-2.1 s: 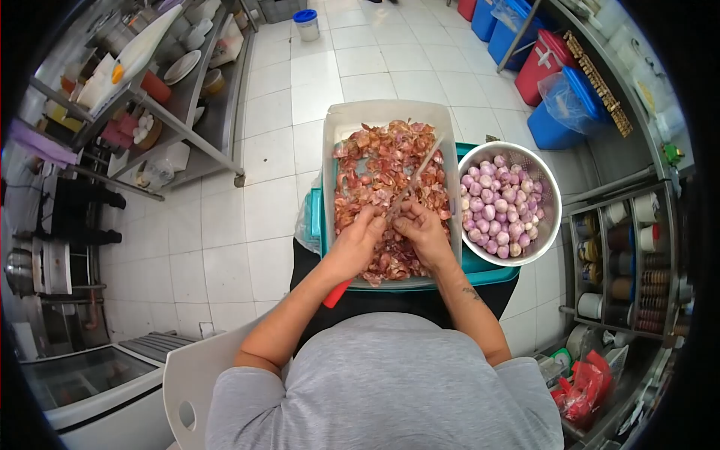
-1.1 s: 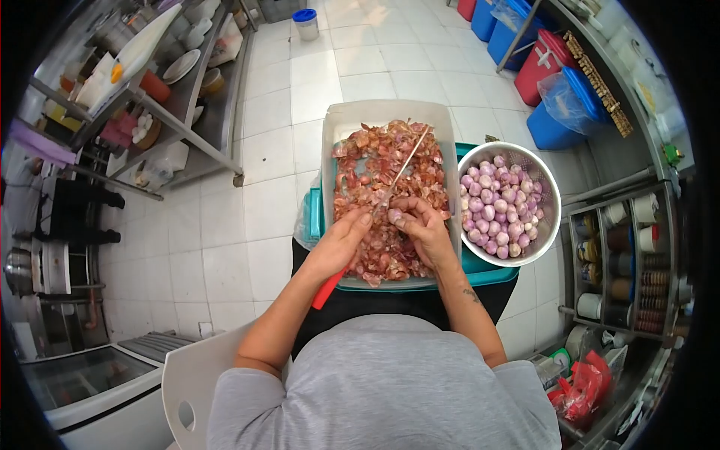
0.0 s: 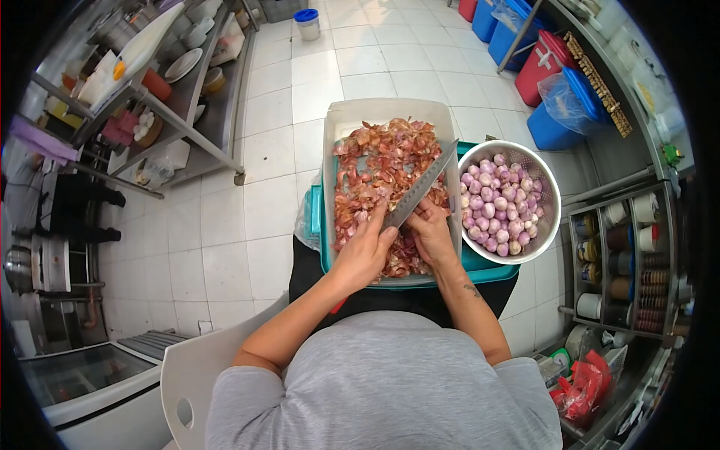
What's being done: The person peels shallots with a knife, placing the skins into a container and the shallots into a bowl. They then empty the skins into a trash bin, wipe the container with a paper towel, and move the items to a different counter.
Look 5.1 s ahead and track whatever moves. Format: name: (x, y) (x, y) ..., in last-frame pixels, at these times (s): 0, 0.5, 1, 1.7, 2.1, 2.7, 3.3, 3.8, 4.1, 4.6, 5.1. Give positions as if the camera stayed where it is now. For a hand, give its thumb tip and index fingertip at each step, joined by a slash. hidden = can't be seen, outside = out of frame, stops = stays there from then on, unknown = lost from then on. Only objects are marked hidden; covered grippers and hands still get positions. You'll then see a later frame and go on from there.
red-handled knife: (395, 223) (389, 215) (379, 213) (396, 213) (375, 215) (397, 220) (375, 206) (378, 215) (376, 219) (370, 214) (369, 214)
small purple shallot: (405, 219) (398, 213) (393, 209) (403, 216) (392, 209) (406, 221) (392, 207) (389, 206) (392, 211) (392, 210) (396, 207)
left hand: (391, 230)/(379, 205) (387, 208)/(390, 208) (371, 206)/(385, 214) (393, 219)/(381, 202) (366, 213)/(373, 213) (394, 231)/(380, 202) (369, 204)/(378, 208) (370, 218)/(375, 208) (374, 216)/(381, 211) (363, 215)/(373, 208) (359, 221)/(365, 208)

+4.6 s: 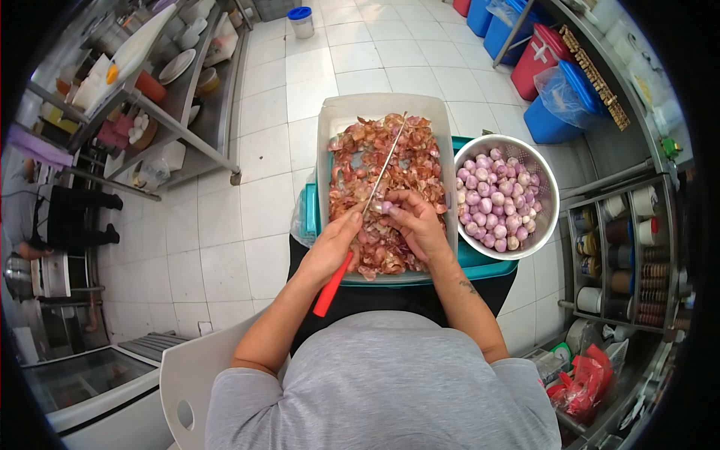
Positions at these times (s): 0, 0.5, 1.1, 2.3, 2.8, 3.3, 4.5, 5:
red-handled knife: (364, 211) (363, 212) (375, 213) (356, 219) (339, 213) (352, 202) (380, 204) (364, 196)
small purple shallot: (387, 207) (391, 204) (385, 211) (533, 191) hidden hidden hidden hidden
small purple shallot: hidden hidden hidden hidden hidden (375, 175) (385, 213) (391, 211)
left hand: (357, 213)/(368, 205) (353, 218)/(359, 205) (368, 217)/(371, 204) (349, 220)/(354, 216) (330, 215)/(340, 218) (347, 206)/(349, 192) (374, 213)/(374, 203) (356, 206)/(354, 192)
right hand: (394, 208)/(389, 199) (399, 204)/(391, 191) (387, 215)/(384, 201) (521, 183)/(531, 177) (364, 171)/(359, 164) (376, 180)/(378, 169) (380, 215)/(384, 206) (398, 216)/(391, 209)

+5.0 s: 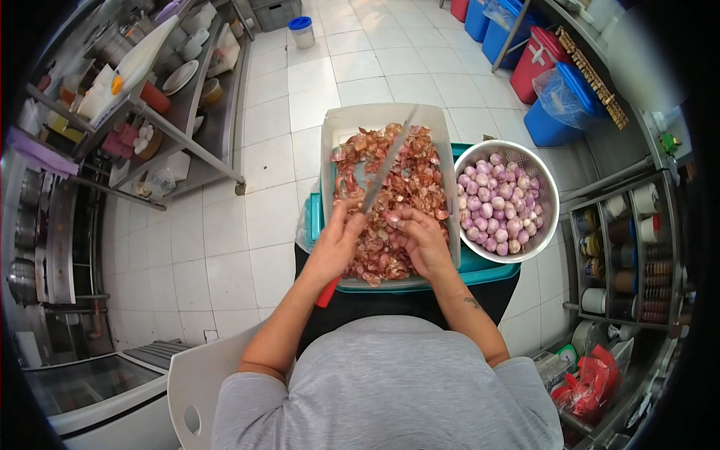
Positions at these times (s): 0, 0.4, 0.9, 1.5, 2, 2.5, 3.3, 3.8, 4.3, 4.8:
red-handled knife: (367, 205) (392, 227) (384, 222) (386, 225) (387, 228) (383, 227) (400, 232) (390, 229) (375, 224) (392, 232)
small purple shallot: (394, 218) (398, 228) (388, 234) (396, 221) (396, 223) (397, 223) (402, 221) (401, 220) (397, 220) (401, 227)
left hand: (359, 215)/(357, 201) (382, 236)/(379, 207) (381, 226)/(375, 223) (386, 233)/(379, 216) (384, 232)/(384, 218) (378, 235)/(378, 217) (394, 240)/(391, 221) (385, 230)/(395, 231) (369, 226)/(369, 211) (387, 237)/(389, 220)
right hand: (401, 223)/(393, 217) (399, 225)/(394, 218) (389, 238)/(386, 228) (402, 226)/(400, 213) stops

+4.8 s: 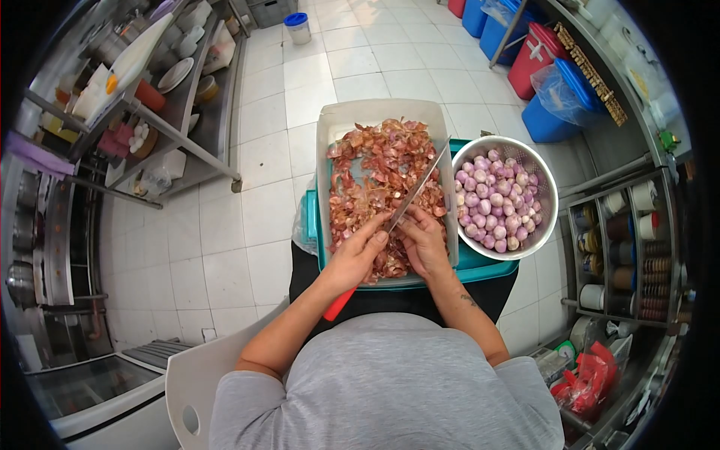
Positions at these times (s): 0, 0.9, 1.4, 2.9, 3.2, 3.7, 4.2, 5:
red-handled knife: (389, 229) (392, 229) (371, 218) (373, 224) (368, 220) (362, 224) (334, 212) (355, 219)
small purple shallot: (398, 224) (400, 228) (385, 227) (395, 219) (435, 212) (504, 188) hidden hidden
left hand: (384, 235)/(386, 217) (388, 242)/(386, 217) (367, 228)/(367, 212) (363, 231)/(366, 225) (361, 229)/(365, 224) (356, 225)/(366, 232) (327, 219)/(339, 218) (347, 227)/(352, 221)
right hand: (401, 219)/(396, 203) (402, 218)/(393, 208) (391, 230)/(382, 213) (399, 220)/(390, 209) (434, 216)/(430, 201) (499, 193)/(506, 179) (367, 214)/(351, 199) (405, 230)/(393, 203)

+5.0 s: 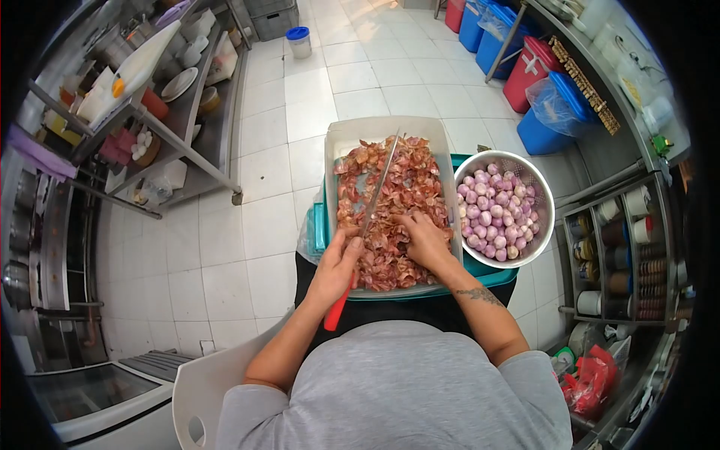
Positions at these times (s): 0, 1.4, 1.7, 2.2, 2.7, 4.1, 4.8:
red-handled knife: (364, 231) (368, 232) (372, 230) (369, 230) (362, 228) (346, 231) (379, 221)
left hand: (358, 239)/(361, 233) (361, 243)/(363, 238) (365, 243)/(366, 237) (363, 242)/(365, 235) (357, 240)/(359, 233) (339, 242)/(345, 235) (375, 232)/(362, 209)
right hand: (410, 242)/(399, 216) (419, 246)/(414, 224) (420, 207)/(423, 176) (406, 185)/(403, 173) (412, 171)/(407, 151) (353, 176)/(355, 167) (388, 205)/(391, 191)

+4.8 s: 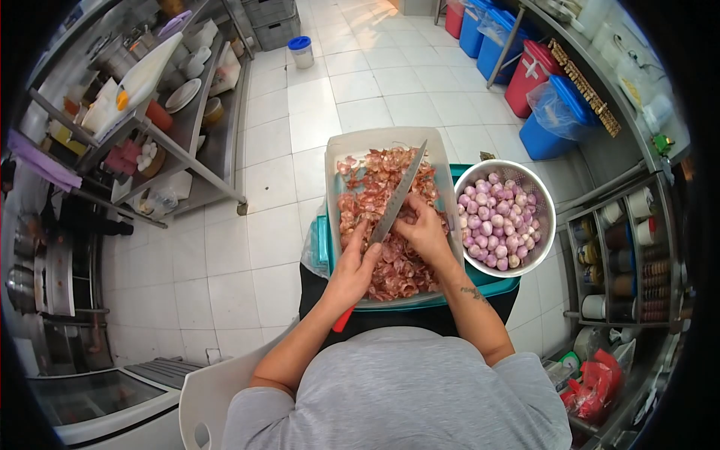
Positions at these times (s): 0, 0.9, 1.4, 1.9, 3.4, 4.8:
red-handled knife: (380, 234) (382, 229) (382, 232) (393, 242) (390, 234) (385, 234)
round purple shallot: (399, 217) (390, 231) (400, 225) (410, 232) (404, 226) (403, 225)
left hand: (376, 245)/(363, 223) (374, 231)/(378, 232) (379, 238)/(374, 231) (391, 250)/(381, 227) (385, 236)/(386, 224) (382, 242)/(380, 227)
right hand: (389, 218)/(392, 204) (398, 231)/(393, 219) (411, 224)/(402, 213) (406, 225)/(404, 215) stops

